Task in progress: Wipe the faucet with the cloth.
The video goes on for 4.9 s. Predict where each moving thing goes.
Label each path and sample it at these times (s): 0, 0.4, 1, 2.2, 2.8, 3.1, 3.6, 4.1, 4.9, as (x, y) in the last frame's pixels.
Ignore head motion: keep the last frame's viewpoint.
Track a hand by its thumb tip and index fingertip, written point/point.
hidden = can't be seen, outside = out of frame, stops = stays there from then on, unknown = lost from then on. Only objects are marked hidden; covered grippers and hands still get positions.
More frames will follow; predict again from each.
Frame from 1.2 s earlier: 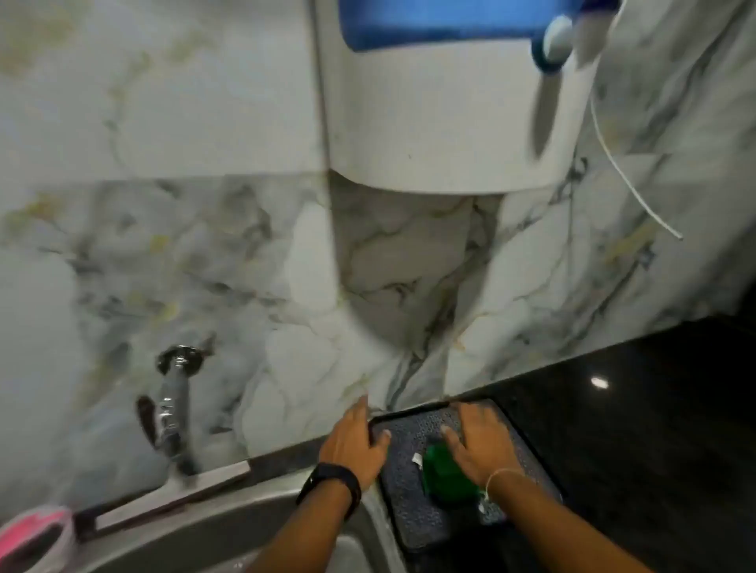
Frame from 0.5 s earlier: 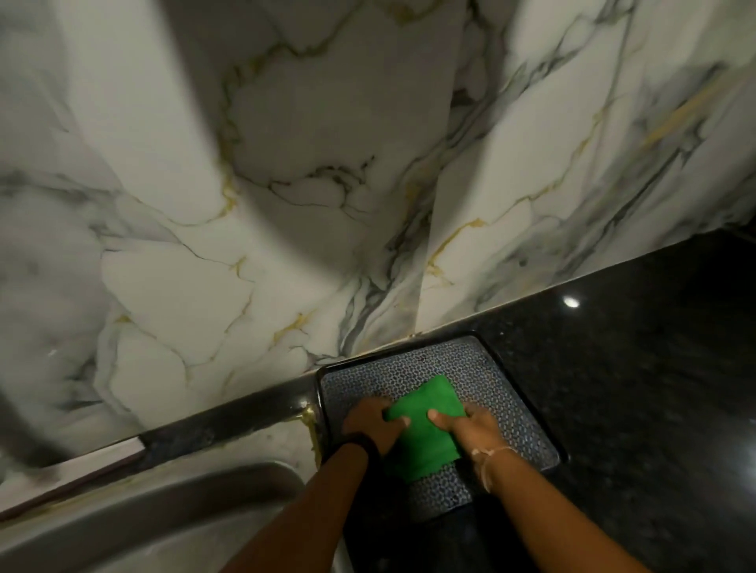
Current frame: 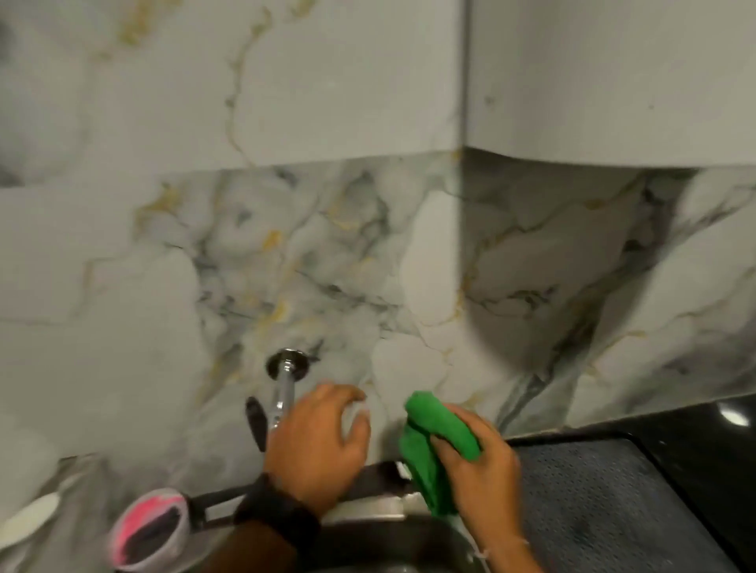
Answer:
green cloth: (432, 449) (264, 362) (261, 395) (256, 394) (255, 433) (266, 440) (255, 394) (270, 444) (311, 503)
left hand: (368, 407)/(365, 393) (229, 254)/(243, 207) (235, 256)/(244, 207) (230, 253)/(237, 202) (235, 257)/(246, 208) (236, 257)/(246, 209) (235, 256)/(244, 206) (234, 256)/(243, 207) (273, 333)/(279, 281)
right hand: (435, 442)/(439, 409) (293, 379)/(273, 355) (269, 410)/(257, 406) (271, 353)/(251, 380) (242, 438)/(263, 399) (277, 404)/(259, 415) (256, 428)/(264, 383) (277, 432)/(280, 424) (314, 495)/(337, 463)

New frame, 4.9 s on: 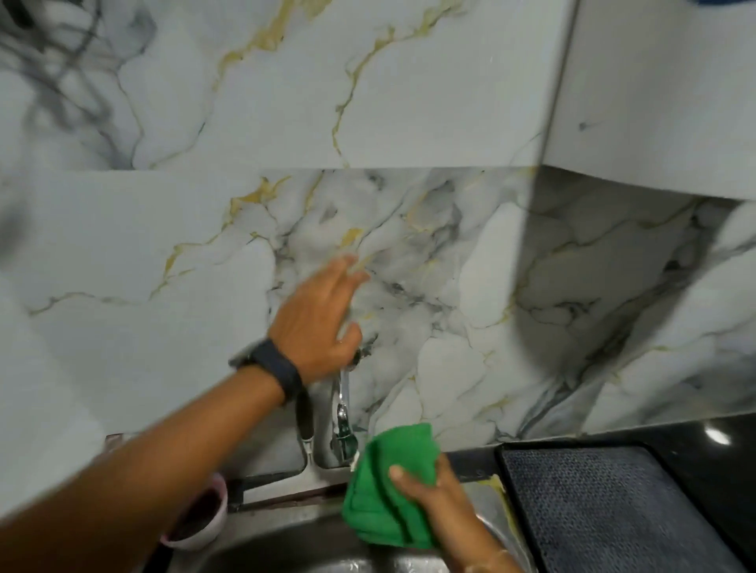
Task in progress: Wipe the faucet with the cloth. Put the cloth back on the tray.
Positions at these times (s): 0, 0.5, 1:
green cloth: (391, 487) (601, 552) (615, 522)
left hand: (359, 326)/(365, 277) (596, 568)/(596, 535) (604, 514)/(577, 498)
right hand: (391, 480)/(403, 453) (621, 501)/(584, 523) (641, 505)/(648, 525)

